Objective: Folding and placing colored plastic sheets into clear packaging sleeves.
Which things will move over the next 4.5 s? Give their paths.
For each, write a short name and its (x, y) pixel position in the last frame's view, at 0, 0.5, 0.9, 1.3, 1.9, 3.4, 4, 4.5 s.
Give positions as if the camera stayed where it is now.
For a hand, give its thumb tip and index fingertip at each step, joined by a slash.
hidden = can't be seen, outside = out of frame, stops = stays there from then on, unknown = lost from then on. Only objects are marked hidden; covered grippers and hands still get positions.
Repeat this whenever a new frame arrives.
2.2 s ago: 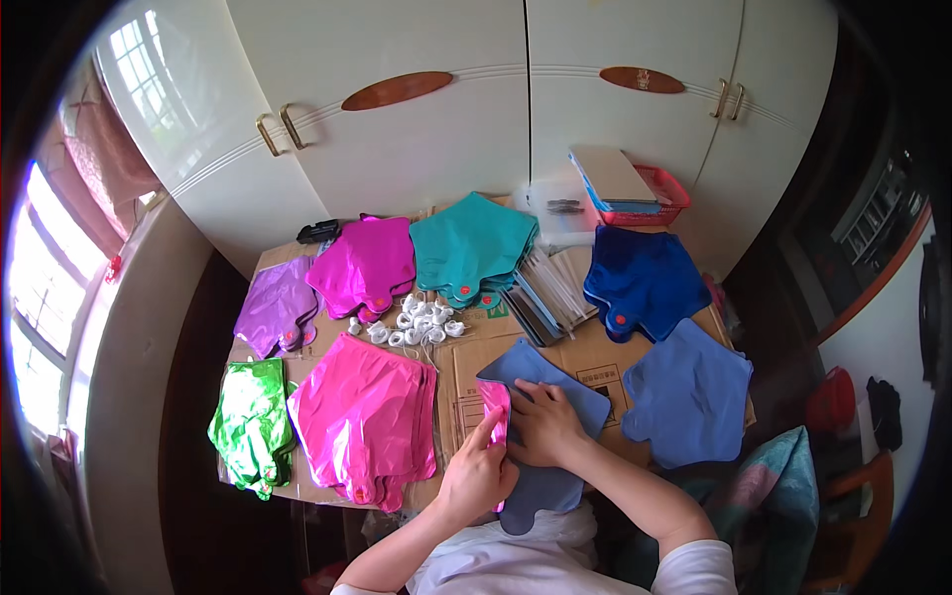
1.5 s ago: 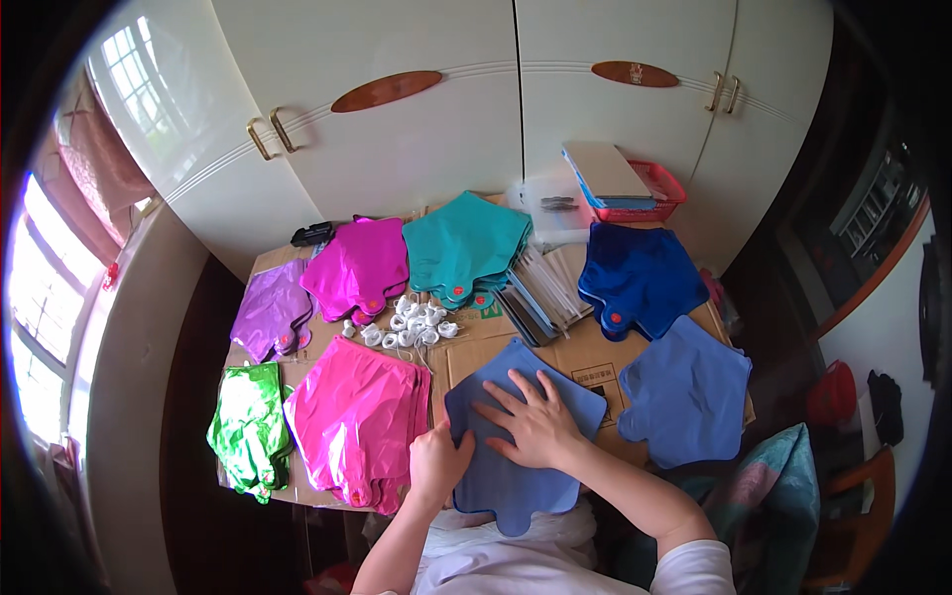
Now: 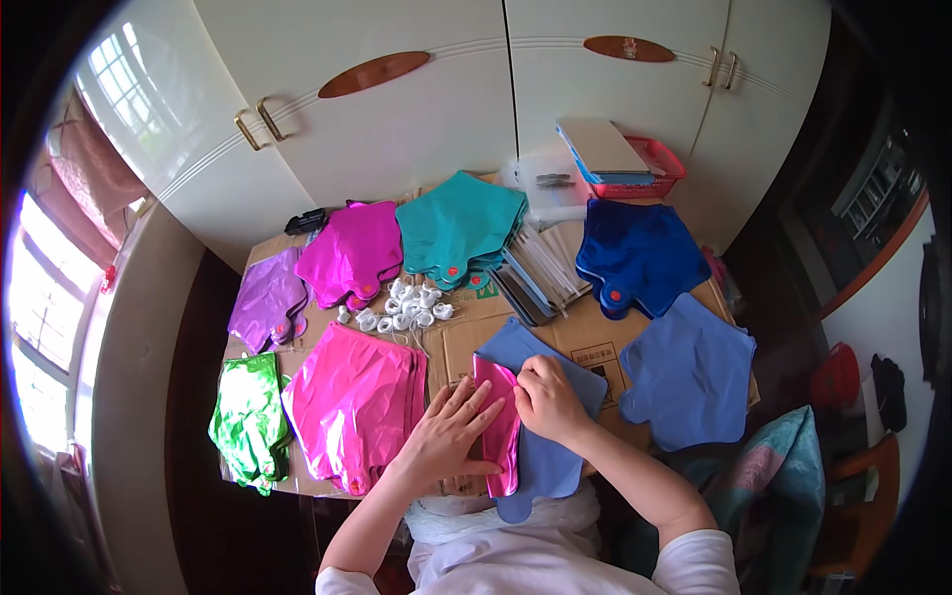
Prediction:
pink and blue foil star balloons: (528, 424) (528, 424) (530, 421) (531, 420) (526, 418) (525, 401) (503, 397) (503, 397)
left hand: (502, 470)/(502, 397) (502, 470)/(508, 400) (501, 464)/(502, 394) (486, 390)/(492, 347) (499, 488)/(512, 394) (511, 470)/(516, 393) (507, 460)/(493, 393) (477, 399)/(475, 350)
right hand: (518, 387)/(523, 386) (520, 389)/(524, 385) (508, 446)/(512, 408) (507, 460)/(512, 412) (510, 477)/(520, 412) (552, 356)/(566, 327) (509, 437)/(515, 395) (508, 438)/(514, 398)

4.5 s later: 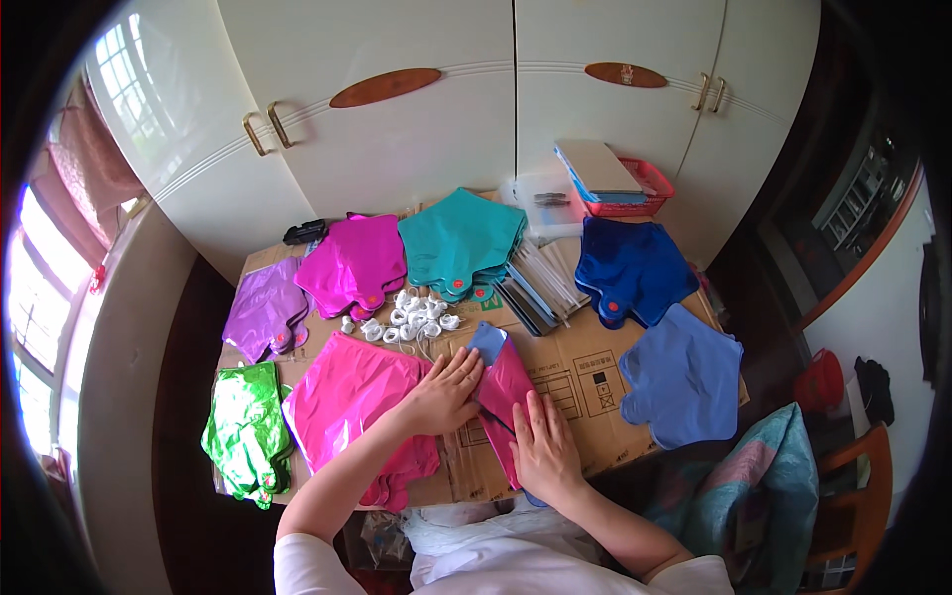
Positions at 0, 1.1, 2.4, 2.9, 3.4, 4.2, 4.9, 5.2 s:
pink and blue foil star balloons: (507, 405) (508, 407) (513, 411) (524, 416) (524, 415) (519, 414) (511, 407) (505, 406)
left hand: (481, 407)/(479, 360) (483, 392)/(474, 386) (525, 401)/(520, 349) (524, 402)/(517, 348) (522, 402)/(514, 348) (521, 401)/(514, 345) (499, 368)/(481, 318) (484, 396)/(450, 355)
right hand: (513, 445)/(520, 405) (519, 448)/(518, 412) (538, 479)/(542, 438) (578, 427)/(570, 414) (539, 400)/(531, 379) (521, 443)/(530, 423) (524, 442)/(527, 429) (522, 441)/(525, 430)

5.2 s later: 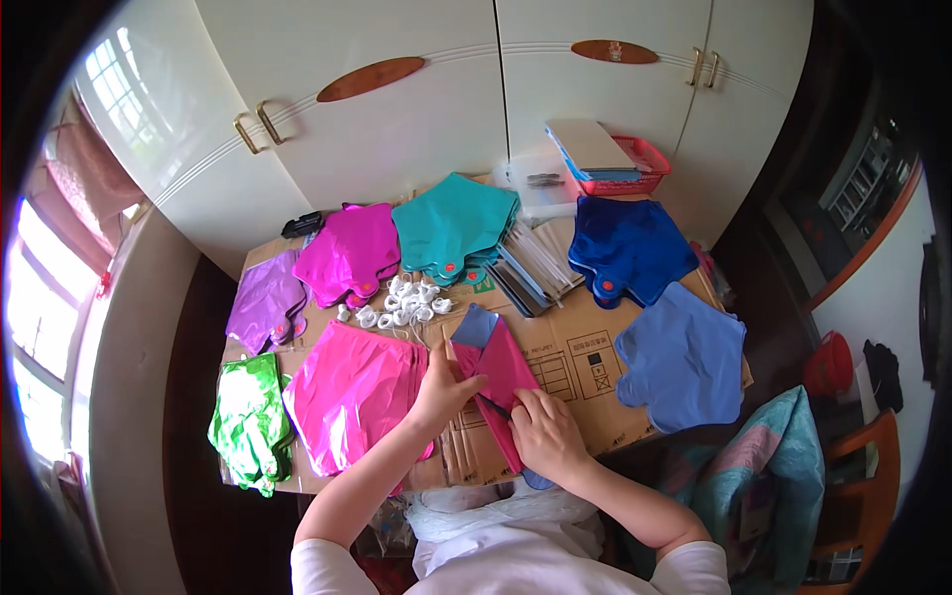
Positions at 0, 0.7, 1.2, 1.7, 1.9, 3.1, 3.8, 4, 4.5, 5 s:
pink and blue foil star balloons: (500, 390) (498, 386) (497, 388) (505, 411) (516, 415) (534, 425) (530, 427) (528, 427) (528, 432) (521, 432)
left hand: (479, 380)/(446, 340) (492, 401)/(462, 399) (486, 400)/(478, 384) (477, 409)/(488, 395) (479, 413)/(498, 392) (475, 424)/(500, 402) (472, 432)/(499, 408) (484, 456)/(510, 422) (498, 478)/(509, 428) (482, 450)/(489, 433)
right hand: (516, 425)/(519, 413) (509, 419)/(505, 402) (512, 417)/(517, 398) (513, 417)/(514, 398) (513, 420)/(513, 399) (534, 382)/(522, 376) (545, 417)/(524, 408) (546, 417)/(524, 407) (556, 454)/(528, 411) (558, 434)/(549, 408)

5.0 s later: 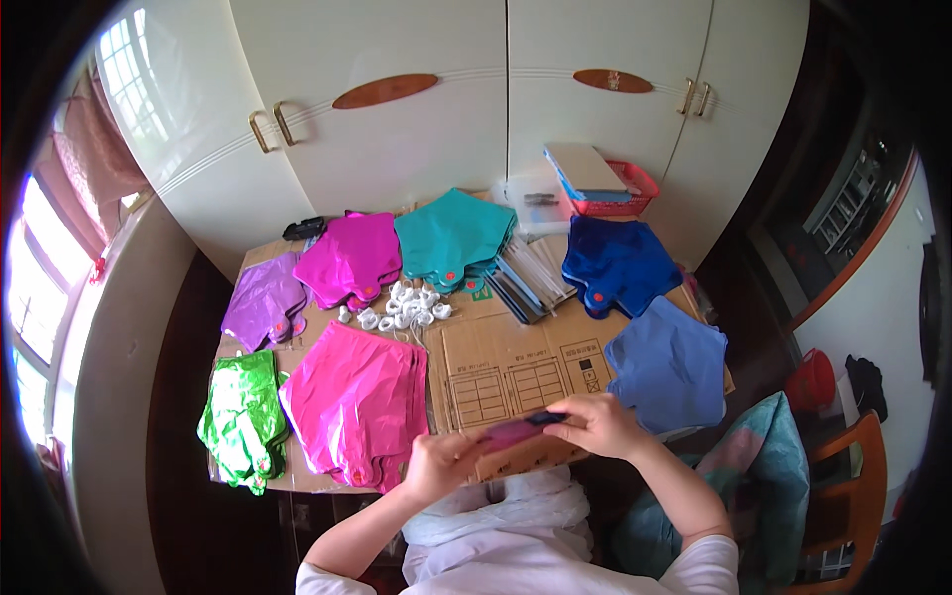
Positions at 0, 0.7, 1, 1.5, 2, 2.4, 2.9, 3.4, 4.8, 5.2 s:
left hand: (478, 449)/(486, 432) (464, 426)/(470, 419) (464, 425)/(470, 418) (472, 417)/(476, 419) (472, 414)/(468, 405) (475, 433)/(476, 425) (474, 445)/(476, 434) (476, 447)/(481, 430) (497, 330)/(503, 323) (494, 334)/(499, 326)
right hand: (552, 433)/(543, 408) (528, 407)/(520, 399) (528, 401)/(525, 391) (524, 394)/(523, 384) (520, 386)/(515, 379) (519, 381)/(517, 380) (513, 402)/(508, 390) (515, 408)/(507, 391) (517, 482)/(506, 421) (532, 448)/(523, 426)

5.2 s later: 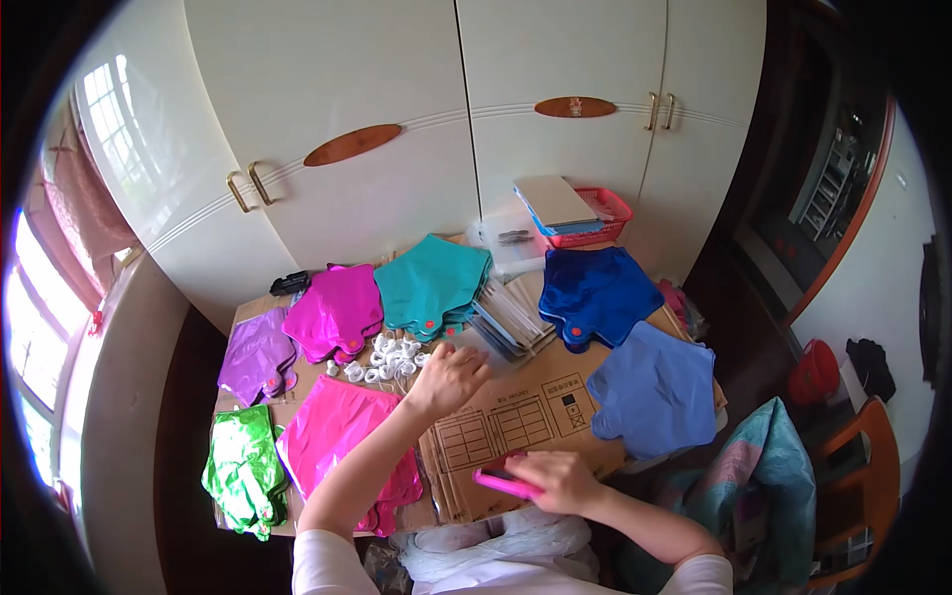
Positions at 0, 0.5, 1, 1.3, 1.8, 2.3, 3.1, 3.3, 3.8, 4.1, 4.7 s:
pink and blue foil star balloons: (509, 482) (474, 418) (473, 435) (471, 433) (474, 432) (469, 448) stops
cardboard backing card with blue flap: (479, 354) (465, 426) (476, 425) (477, 424) (474, 426) (469, 439) stops
left hand: (476, 378)/(480, 369) (431, 485)/(428, 462) (471, 510)/(451, 466) (473, 511)/(455, 468) (470, 514)/(474, 464) (460, 495)/(484, 477) (480, 496)/(496, 469) (477, 496)/(496, 471) (474, 498)/(496, 470) (476, 498)/(496, 474) (476, 492)/(489, 469)
right hand: (521, 485)/(510, 465) (467, 415)/(463, 410) (459, 437)/(458, 427) (454, 431)/(470, 387) (475, 436)/(467, 395) (466, 452)/(447, 419) (456, 408)/(456, 400) (477, 415)/(476, 404) (460, 436)/(463, 434) (462, 445)/(461, 437) (431, 424)/(413, 406)

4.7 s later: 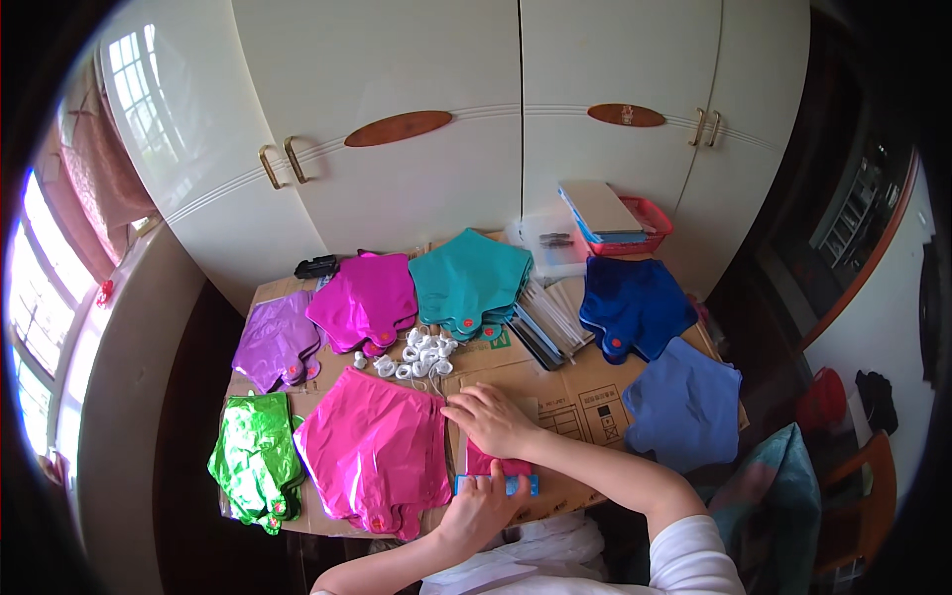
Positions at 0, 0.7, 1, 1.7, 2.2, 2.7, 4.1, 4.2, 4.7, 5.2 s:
pink and blue foil star balloons: (498, 458) (503, 457) (498, 460) (498, 451) (490, 474) (500, 490) (480, 497) (481, 497) (501, 478) (500, 473)
cardboard backing card with blue flap: (500, 445) (503, 445) (497, 447) (498, 439) (493, 463) (503, 480) (486, 487) (487, 486) (504, 467) (501, 463)
clear plastic packaging sleeve: hidden hidden (533, 255) (557, 363) (586, 409) (560, 419) (549, 428) (548, 429) (535, 430) (512, 419)
left hand: (504, 498)/(519, 476) (516, 494)/(523, 474) (516, 501)/(520, 475) (507, 492)/(516, 468) (480, 512)/(500, 494) (491, 527)/(507, 515) (451, 524)/(478, 523) (453, 522)/(480, 521) (486, 512)/(505, 504) (497, 511)/(512, 495)
right hand: (462, 425)/(444, 406) (556, 267)/(547, 253) (550, 267)/(549, 265) (558, 402)/(558, 399) (550, 426)/(553, 425) (528, 440)/(528, 438) (516, 440)/(515, 435) (512, 443)/(511, 437) (508, 450)/(511, 450) (512, 443)/(512, 423)

